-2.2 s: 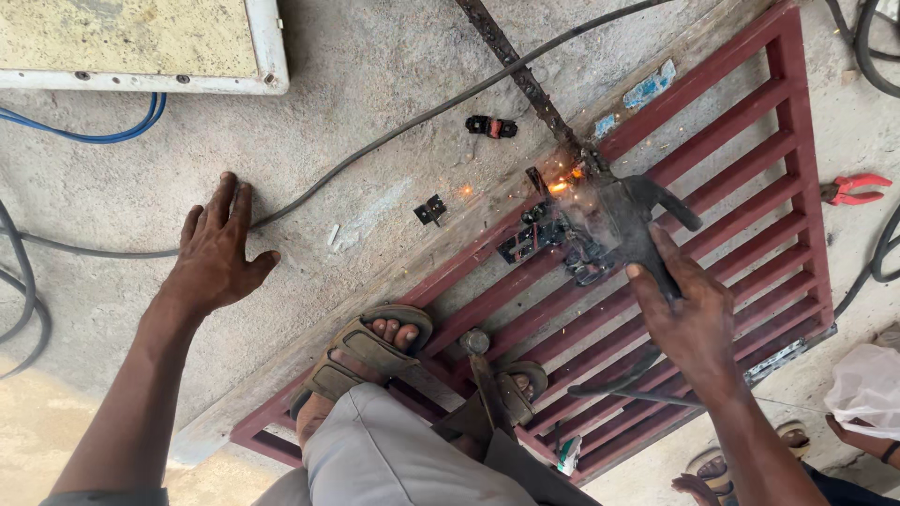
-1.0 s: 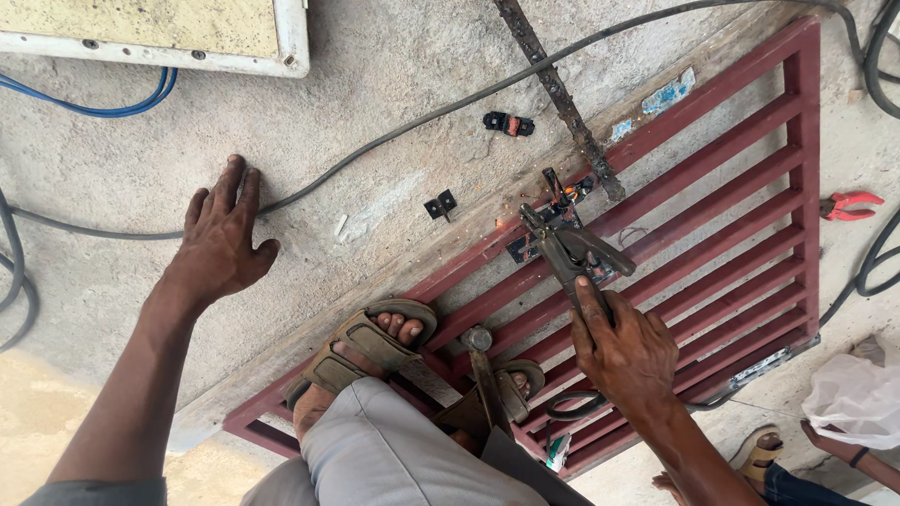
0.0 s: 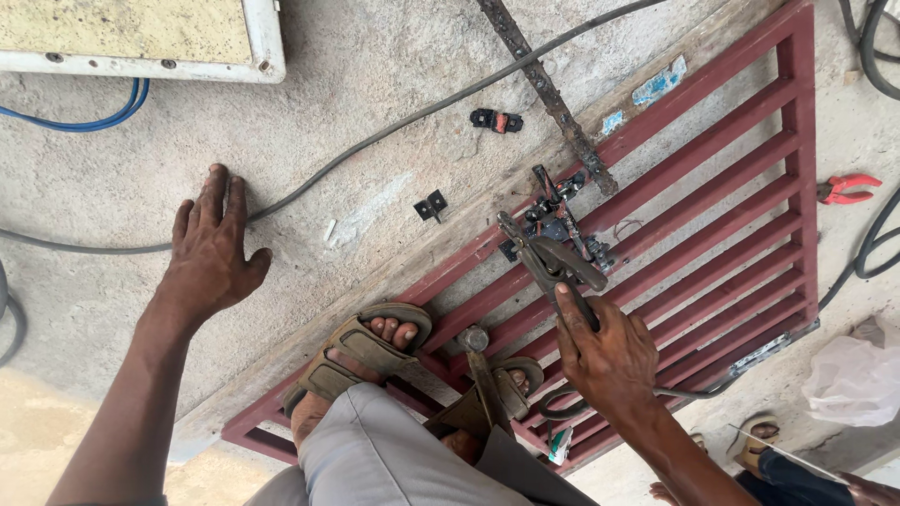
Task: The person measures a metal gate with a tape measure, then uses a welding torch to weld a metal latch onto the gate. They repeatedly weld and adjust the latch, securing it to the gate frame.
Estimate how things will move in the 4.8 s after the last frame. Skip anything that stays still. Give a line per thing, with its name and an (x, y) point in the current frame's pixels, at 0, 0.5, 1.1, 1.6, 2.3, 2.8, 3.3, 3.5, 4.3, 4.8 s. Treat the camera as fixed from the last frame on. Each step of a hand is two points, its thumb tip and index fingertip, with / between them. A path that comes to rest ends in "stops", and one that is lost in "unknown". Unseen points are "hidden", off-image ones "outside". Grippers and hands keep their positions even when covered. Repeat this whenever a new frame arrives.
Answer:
welding electrode holder: (548, 270) (556, 263) (555, 262) (548, 262) (538, 266) (559, 265) (542, 271) (546, 269) (600, 273) (629, 325)
long welding rod: (787, 454) (787, 454) (787, 454) (798, 455) hidden hidden hidden hidden (689, 344) (535, 260)
left hand: (265, 257)/(233, 177) (266, 257)/(232, 178) (271, 255)/(235, 174) (752, 469)/(775, 405) (864, 470)/(835, 406) (792, 505)/(812, 467) outside outside (535, 372)/(511, 370) (487, 261)/(484, 246)
right hand: (559, 331)/(557, 290) (561, 324)/(566, 280) (559, 325)/(566, 282) (555, 327)/(554, 282) (539, 335)/(541, 288) (553, 314)/(577, 271) (547, 320)/(553, 281) (549, 317)/(555, 277) (586, 317)/(626, 279) (631, 349)/(613, 326)

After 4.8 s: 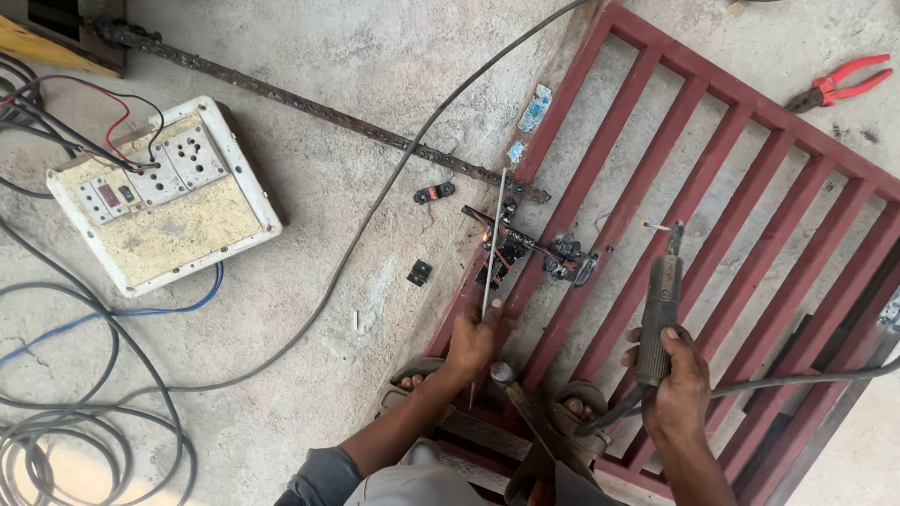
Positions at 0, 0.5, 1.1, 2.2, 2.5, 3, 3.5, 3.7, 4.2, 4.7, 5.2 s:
welding electrode holder: (661, 309) (613, 288) (688, 320) (585, 268) (603, 319) (551, 386) (602, 366) (622, 382) (610, 384) (600, 380) (608, 362)
long welding rod: (489, 274) (446, 259) (521, 270) (296, 260) (322, 319) (319, 240) (467, 238) (452, 225) (477, 248) (466, 258) (514, 278)
black sliding latch bolt with hasp: (509, 247) (498, 249) (541, 263) stops
left hand: (496, 303)/(498, 294) (475, 288)/(474, 300) (523, 299)/(519, 311) (261, 316)/(256, 312) (309, 334)/(307, 320) (378, 272)/(373, 259) (460, 226)/(468, 220) (521, 262)/(526, 248) (542, 273)/(545, 262) (538, 281)/(538, 266) (511, 257)/(494, 240)
right hand: (671, 332)/(651, 318) (619, 318)/(616, 289) (700, 346)/(680, 316) (577, 300)/(604, 240) (569, 349)/(569, 285) (548, 420)/(543, 344) (589, 403)/(579, 337) (606, 420)/(593, 339) (592, 409)/(587, 336) (580, 405)/(579, 334) (592, 392)/(589, 325)

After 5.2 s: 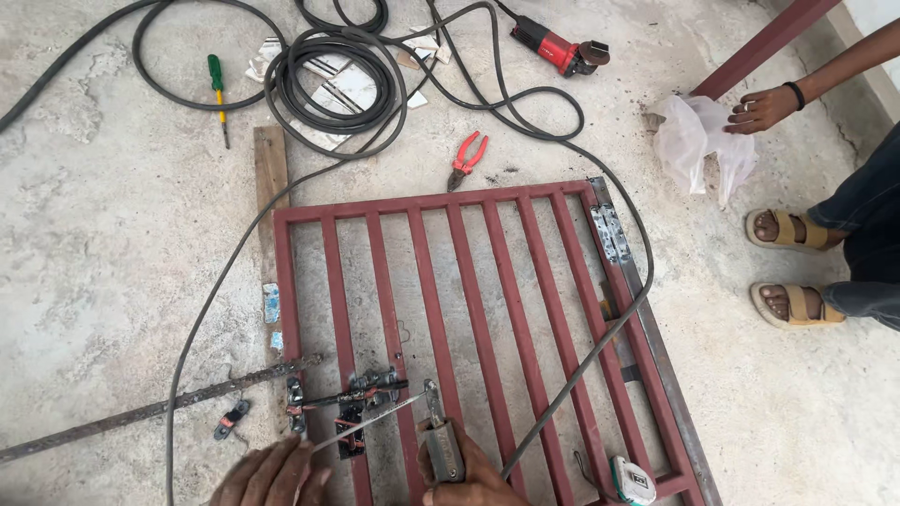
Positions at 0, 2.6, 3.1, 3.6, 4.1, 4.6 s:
welding electrode holder: (444, 450) (603, 398) (546, 468) (524, 492) (522, 496) (523, 505)
long welding rod: (330, 441) (518, 318) (445, 407) (433, 411) (441, 412) (429, 416)
small rectangular metal tube piece: hidden (406, 175) outside outside outside outside
left hand: (312, 428)/(298, 422) (399, 175)/(405, 180) outside outside outside outside
right hand: (435, 492)/(423, 428) (561, 414)/(575, 388) (520, 496)/(533, 449) (500, 498)/(517, 464) (498, 505)/(515, 461) (496, 505)/(517, 469)

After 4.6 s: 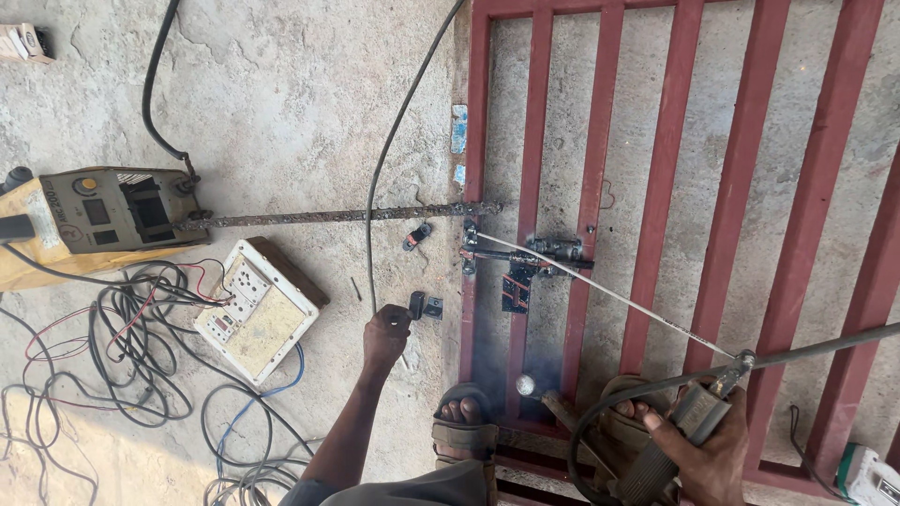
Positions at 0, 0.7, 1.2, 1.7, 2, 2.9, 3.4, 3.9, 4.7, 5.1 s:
welding electrode holder: (686, 429) (684, 428) (684, 428) (683, 430) (683, 429) (680, 430) (660, 444) (722, 452) (687, 457) (676, 447)
long welding rod: (607, 294) (613, 297) (610, 295) (610, 297) (610, 299) (608, 298) (569, 323) (629, 272) (596, 323) (591, 313)
left hand: (412, 306)/(410, 306) (413, 303)/(411, 306) (413, 302)/(413, 305) (413, 302)/(412, 305) (412, 302)/(411, 305) (413, 301)/(412, 303) (413, 300)/(411, 302) (415, 302)/(417, 304) (394, 304)/(393, 304) (393, 300)/(393, 299)
right hand: (653, 413)/(697, 389) (650, 415)/(693, 387) (652, 415)/(695, 387) (650, 417)/(692, 391) (651, 417)/(692, 393) (647, 414)/(686, 395) (631, 438)/(686, 398) (689, 452)/(738, 399) (663, 460)/(692, 407) (652, 448)/(684, 399)

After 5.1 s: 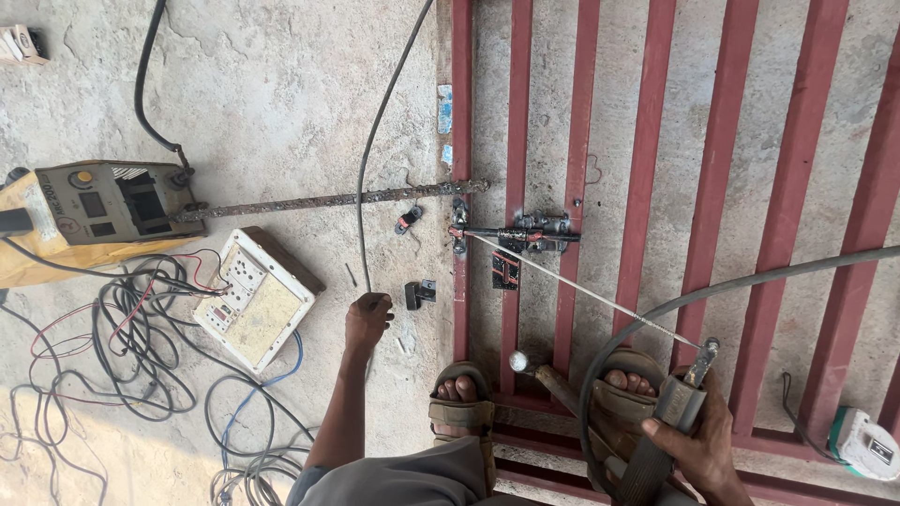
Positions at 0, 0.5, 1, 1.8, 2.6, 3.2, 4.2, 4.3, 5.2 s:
welding electrode holder: (671, 419) (668, 421) (665, 424) (669, 429) (688, 422) (689, 421) (670, 411) stops
left hand: (388, 285)/(389, 285) (85, 315)/(94, 308) outside/(30, 310) (70, 385)/(82, 381) (463, 366)/(455, 379) stops
right hand: (647, 420)/(678, 372) (645, 421)/(676, 374) (644, 424)/(674, 377) (653, 431)/(670, 392) (660, 425)/(676, 389) (669, 421)/(690, 380) (649, 408)/(683, 365) (652, 414)/(677, 371) (651, 416)/(676, 369)

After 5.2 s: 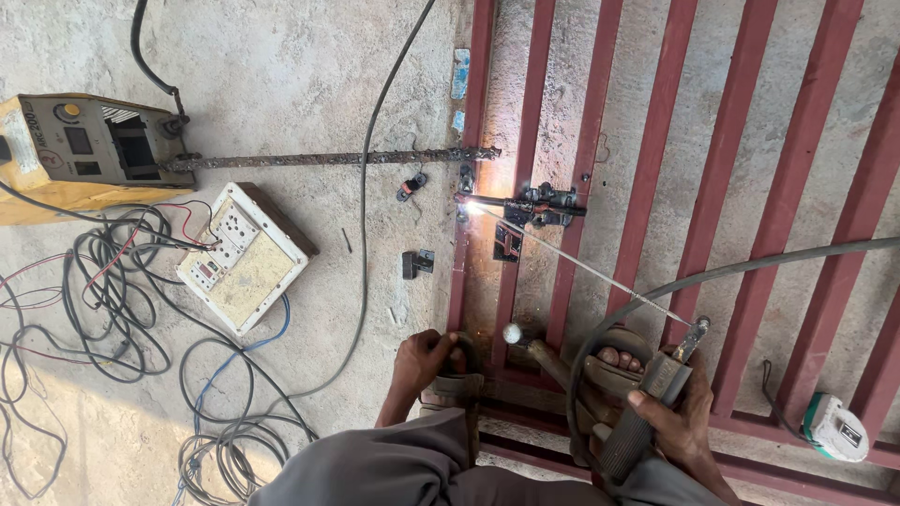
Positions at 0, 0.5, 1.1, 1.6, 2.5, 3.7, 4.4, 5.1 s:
welding electrode holder: (655, 395) (654, 394) (654, 392) (652, 391) (699, 412) hidden hidden hidden
long welding rod: (585, 267) (584, 267) (584, 270) (582, 268) (621, 251) hidden hidden hidden
black sliding latch bolt with hasp: (513, 218) (513, 218) (513, 218) (513, 218) (513, 218) (513, 218) (534, 216) (503, 212)
small rectangular metal tube piece: (409, 266) (409, 266) (409, 266) (409, 266) (409, 266) (414, 261) (416, 306) (509, 289)
left hand: (453, 334)/(441, 355) (454, 335)/(440, 353) (453, 334)/(441, 354) (453, 335)/(441, 352) (440, 317)/(433, 338) (420, 280)/(417, 243) (427, 325)/(413, 283) (507, 307)/(497, 260)
right hand: (637, 395)/(664, 351) (635, 395)/(663, 354) (634, 394)/(660, 354) (634, 394)/(658, 352) (679, 410)/(709, 367) outside (526, 248)/(559, 224) (515, 303)/(525, 285)

